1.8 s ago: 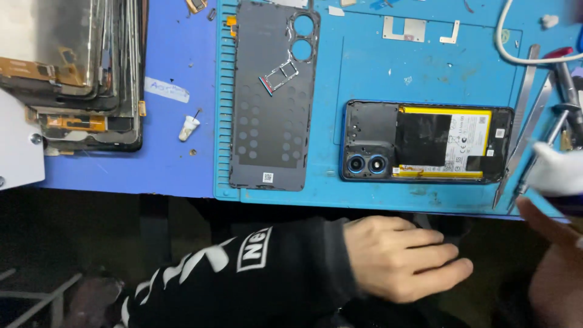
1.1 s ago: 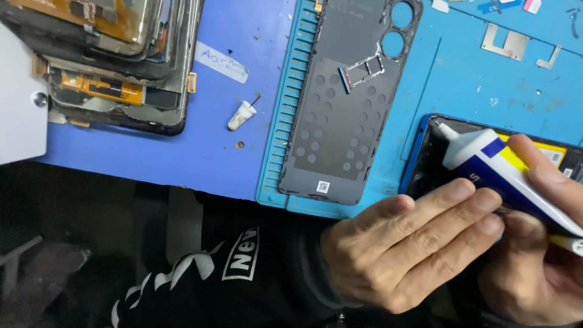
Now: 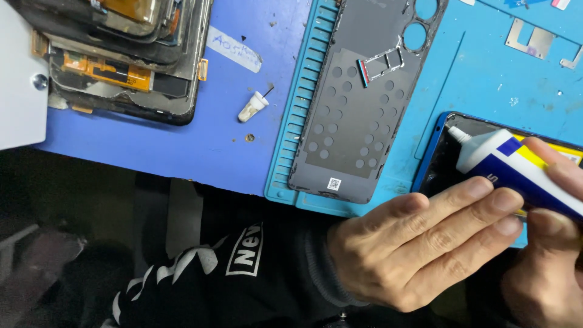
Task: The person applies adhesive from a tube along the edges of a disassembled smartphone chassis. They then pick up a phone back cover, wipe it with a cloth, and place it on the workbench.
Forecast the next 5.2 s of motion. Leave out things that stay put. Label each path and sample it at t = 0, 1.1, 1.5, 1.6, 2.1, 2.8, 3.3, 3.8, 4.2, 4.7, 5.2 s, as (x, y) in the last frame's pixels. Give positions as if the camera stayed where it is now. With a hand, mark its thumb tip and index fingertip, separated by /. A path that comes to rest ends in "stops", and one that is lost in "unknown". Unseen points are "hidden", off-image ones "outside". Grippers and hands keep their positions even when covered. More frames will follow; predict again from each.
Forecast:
blue, white and yellow adhesive tube: (521, 176) (522, 181) (517, 187) (516, 189) (513, 196) (511, 202) (510, 206) (507, 210) (505, 218) (503, 223) (505, 227)
left hand: (470, 242)/(514, 212) (466, 246)/(509, 223) (460, 248)/(502, 226) (454, 249)/(500, 226) (449, 258)/(495, 233) (443, 258)/(490, 240) (440, 265)/(488, 242) (439, 272)/(484, 249) (450, 276)/(483, 257) (445, 273)/(476, 258) (445, 273)/(478, 259)
right hand: (556, 212)/(546, 186) (540, 215)/(533, 169) (542, 220)/(548, 180) (548, 224)/(544, 196) (549, 226)/(542, 204) (546, 241)/(536, 212) (547, 242)/(532, 204) (535, 236)/(536, 203) (544, 243)/(528, 205) (540, 254)/(519, 217) (549, 260)/(522, 224)

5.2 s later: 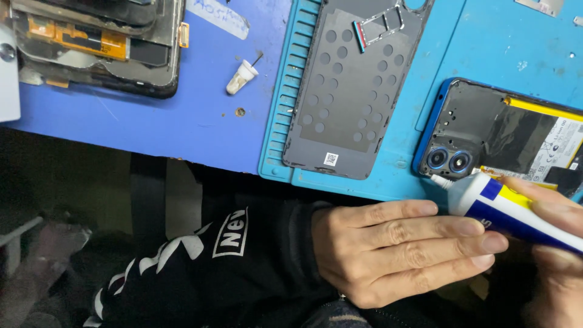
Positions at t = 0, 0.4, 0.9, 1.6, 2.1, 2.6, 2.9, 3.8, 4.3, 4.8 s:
blue, white and yellow adhesive tube: (512, 210) (514, 210) (517, 211) (519, 216) (523, 218) (522, 222) (527, 222) (536, 229) (540, 232) (545, 236)
left hand: (445, 263)/(481, 247) (450, 261)/(487, 247) (458, 259)/(493, 245) (464, 260)/(496, 244) (458, 259)/(506, 251) (478, 264)/(517, 253) (490, 265)/(524, 255) (494, 263)/(536, 257) (508, 267)/(545, 258) (517, 270)/(553, 260)
right hand: (560, 245)/(531, 206) (563, 244)/(533, 208) (565, 243)/(535, 211) (565, 248)/(535, 211) (560, 246)/(544, 215) (557, 244)/(544, 217) (565, 247)/(549, 220) (573, 252)/(555, 224) (577, 254)/(569, 229) (578, 257)/(573, 232)

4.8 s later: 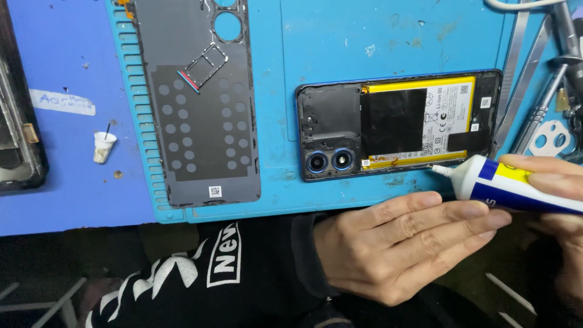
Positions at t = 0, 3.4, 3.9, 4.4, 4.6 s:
blue, white and yellow adhesive tube: (516, 185) hidden hidden (544, 172) (464, 171)
left hand: (449, 244)/(483, 224) (454, 257)/(494, 239) (427, 277)/(453, 262) (423, 308)/(466, 303) (368, 278)/(410, 260)

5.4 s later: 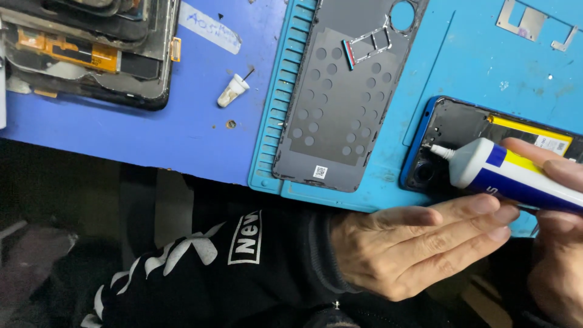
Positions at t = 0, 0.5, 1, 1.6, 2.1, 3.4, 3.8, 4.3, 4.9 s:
blue, white and yellow adhesive tube: (516, 176) (513, 175) (518, 180) (520, 184) (522, 186) (524, 192) stops
left hand: (448, 249)/(496, 222) (449, 248)/(500, 222) (456, 245)/(502, 222) (460, 247)/(502, 224) (460, 249)/(502, 225) (463, 249)/(506, 225) (464, 254)/(510, 229) (465, 258)/(509, 227) (461, 260)/(509, 230)
right hand: (566, 214)/(539, 170) (561, 217)/(534, 168) (565, 217)/(539, 175) (570, 220)/(542, 181) (566, 211)/(530, 167) (569, 202)/(533, 172) (518, 209)/(519, 175) (534, 209)/(522, 170) (550, 200)/(524, 170)

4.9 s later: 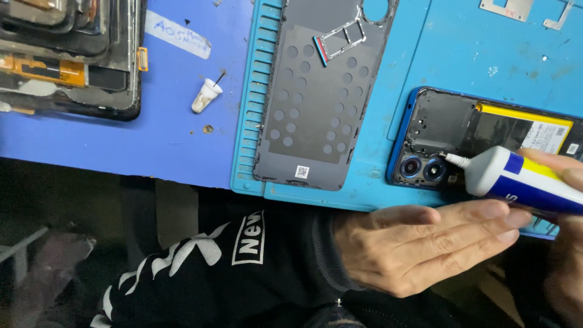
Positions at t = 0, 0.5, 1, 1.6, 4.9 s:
blue, white and yellow adhesive tube: (528, 182) (530, 185) (532, 186) (534, 192) outside
left hand: (458, 259)/(507, 226) (463, 258)/(507, 230) (456, 250)/(511, 228) (454, 250)/(502, 230) (261, 208)/(249, 169)
right hand: (557, 191)/(529, 159) (553, 200)/(536, 163) (574, 199)/(537, 164) (576, 204)/(536, 168) outside

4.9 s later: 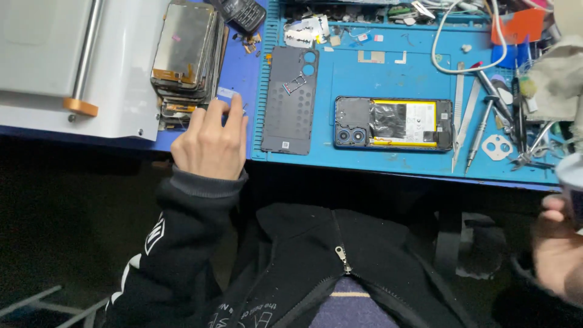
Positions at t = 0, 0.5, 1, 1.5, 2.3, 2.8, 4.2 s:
blue, white and yellow adhesive tube: (573, 182) (495, 183) (469, 186) (462, 184) (463, 184) (456, 184) (458, 183)
small white cap with metal pin: hidden (313, 184) (390, 156) (395, 165) (401, 166) (397, 168) (406, 172)
left hand: (247, 121)/(240, 100) (313, 191)/(305, 175) (375, 147)/(382, 145) (380, 157)/(392, 148) (381, 158)/(397, 148) (379, 161)/(392, 152) (385, 167)/(393, 164)
right hand: outside (477, 199)/(512, 174) (452, 199)/(498, 172) (448, 202)/(487, 172) (447, 202)/(491, 164) (442, 204)/(480, 172) (440, 204)/(482, 175)

